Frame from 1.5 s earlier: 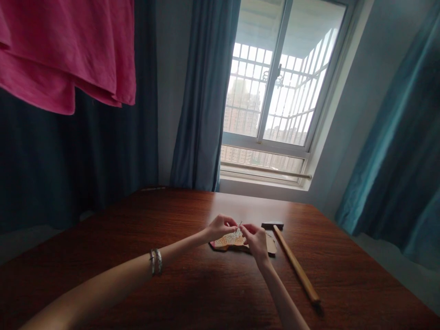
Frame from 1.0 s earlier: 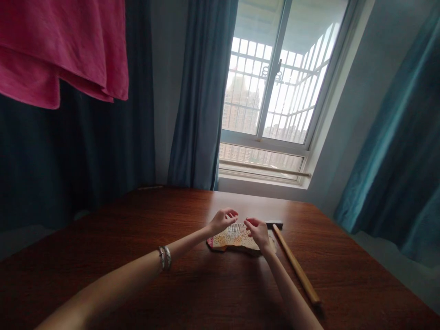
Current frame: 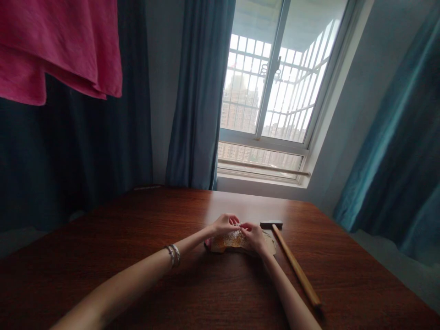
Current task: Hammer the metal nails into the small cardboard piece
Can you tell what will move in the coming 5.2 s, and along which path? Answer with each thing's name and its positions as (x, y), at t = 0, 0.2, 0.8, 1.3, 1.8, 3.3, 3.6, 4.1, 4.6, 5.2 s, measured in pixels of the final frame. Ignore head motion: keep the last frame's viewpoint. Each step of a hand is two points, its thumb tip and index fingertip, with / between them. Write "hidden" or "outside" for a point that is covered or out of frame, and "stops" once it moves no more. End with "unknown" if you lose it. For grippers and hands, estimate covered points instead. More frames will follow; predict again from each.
wooden-handled hammer: (292, 259) (292, 259) (292, 259) (291, 259) (293, 257) (266, 250) (266, 250) (265, 250) (265, 252) (275, 251)
right hand: (241, 228)/(239, 228) (241, 229)/(239, 229) (241, 230)/(239, 230) (292, 251)/(293, 246) (294, 260)/(295, 265) (275, 262)/(272, 274) (275, 260)/(273, 274) (274, 260)/(272, 274) (274, 261)/(272, 274) (281, 265)/(281, 274)

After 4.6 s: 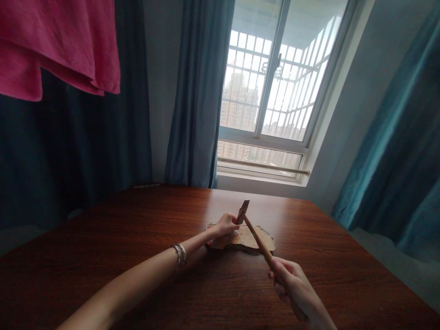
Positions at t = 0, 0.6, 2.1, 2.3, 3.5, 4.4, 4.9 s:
torn printed cardboard piece: (242, 237) (242, 237) (241, 238) (242, 237) (232, 241) stops
wooden-handled hammer: (264, 249) (273, 248) (296, 258) stops
left hand: (240, 226)/(239, 229) (239, 226)/(240, 227) (224, 244)/(229, 226) (225, 242)/(231, 221) (221, 237)/(223, 234) (222, 229)/(225, 227) (219, 232)/(227, 229)
right hand: (273, 257)/(270, 271) (279, 261)/(279, 271) (301, 269)/(299, 259) (281, 246)/(276, 238) (242, 236)/(237, 223) (245, 233)/(241, 234) (245, 235)/(243, 228)

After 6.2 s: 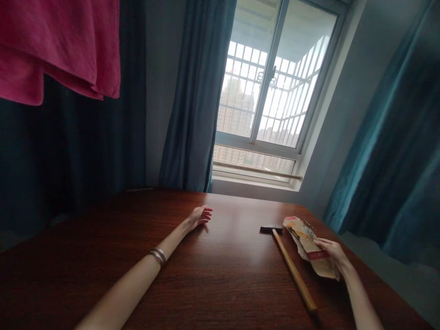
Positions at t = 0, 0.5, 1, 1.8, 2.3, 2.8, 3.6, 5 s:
torn printed cardboard piece: (310, 246) (313, 248) (313, 253) (313, 253) (310, 253) (307, 252) hidden (172, 238)
wooden-handled hammer: (290, 264) (290, 264) (280, 250) (175, 220) (155, 221) (152, 222) (146, 224) (147, 215)
bunch of metal nails: (310, 232) (312, 239) (310, 238) (306, 235) hidden hidden hidden (173, 229)
left hand: (208, 206)/(212, 210) (206, 207)/(210, 211) (224, 206)/(226, 214) (195, 205)/(191, 205) (172, 208)/(170, 210) unknown
right hand: (315, 241)/(314, 239) (301, 250)/(304, 253) (277, 244)/(278, 247) (278, 233)/(278, 224) unknown

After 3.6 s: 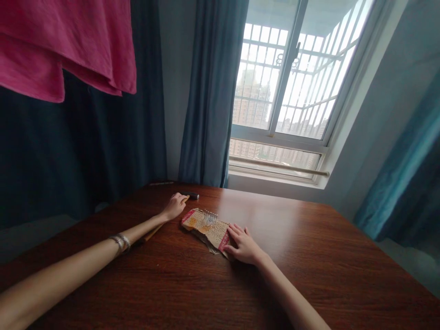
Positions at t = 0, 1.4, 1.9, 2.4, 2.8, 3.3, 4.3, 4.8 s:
left hand: (185, 203)/(189, 199) (187, 225)/(188, 227) (186, 224)/(187, 223) (186, 214)/(186, 216) (189, 216)/(187, 217) (189, 222)/(190, 222) (188, 226)/(188, 228) (186, 218)/(185, 219)

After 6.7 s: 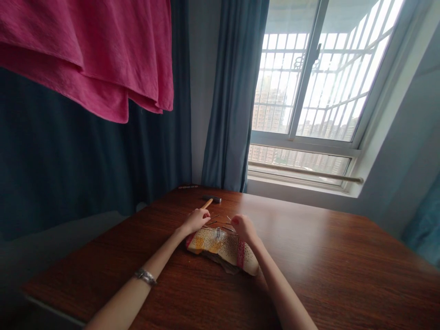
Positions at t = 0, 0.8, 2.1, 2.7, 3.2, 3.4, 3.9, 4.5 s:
torn printed cardboard piece: (220, 247) (220, 247) (220, 247) (220, 247) (220, 247) (220, 247) (217, 252) (214, 263)
bunch of metal nails: (219, 233) (219, 232) (228, 226) (226, 226) (222, 226) stops
left hand: (212, 219)/(211, 220) (215, 235)/(217, 236) (209, 221)/(208, 223) (213, 221)/(210, 225) (211, 222)/(217, 222) (209, 226)/(214, 230) (212, 237)/(213, 232) (209, 251)/(209, 237)
right hand: (233, 222)/(231, 224) (222, 235)/(221, 233) (236, 224)/(232, 223) (236, 228)/(231, 229) (232, 229)/(226, 226) (231, 230)/(225, 232) (243, 220)/(239, 217) (230, 249)/(233, 240)

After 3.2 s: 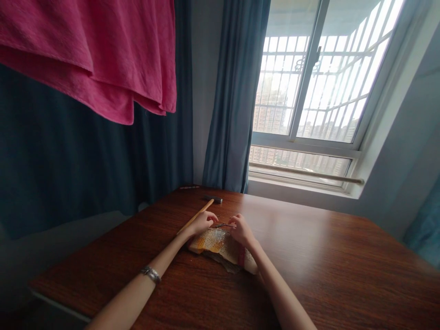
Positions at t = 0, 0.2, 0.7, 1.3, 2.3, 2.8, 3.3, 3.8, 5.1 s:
torn printed cardboard piece: (221, 246) (221, 246) (221, 247) (219, 254) (222, 248) (249, 243) (277, 255) (277, 247) (278, 247)
left hand: (213, 222)/(219, 222) (210, 226)/(216, 230) (214, 237)/(215, 232) (211, 250)/(210, 237) (216, 241)/(223, 240) (240, 231)/(245, 230) (272, 238)/(270, 243) unknown
right hand: (233, 229)/(227, 226) (232, 230)/(226, 232) (244, 221)/(240, 217) (231, 248)/(234, 240) (238, 240)/(237, 231) (256, 234)/(262, 242) (287, 241)/(283, 237) (285, 259)/(284, 229) (288, 263)/(283, 241)

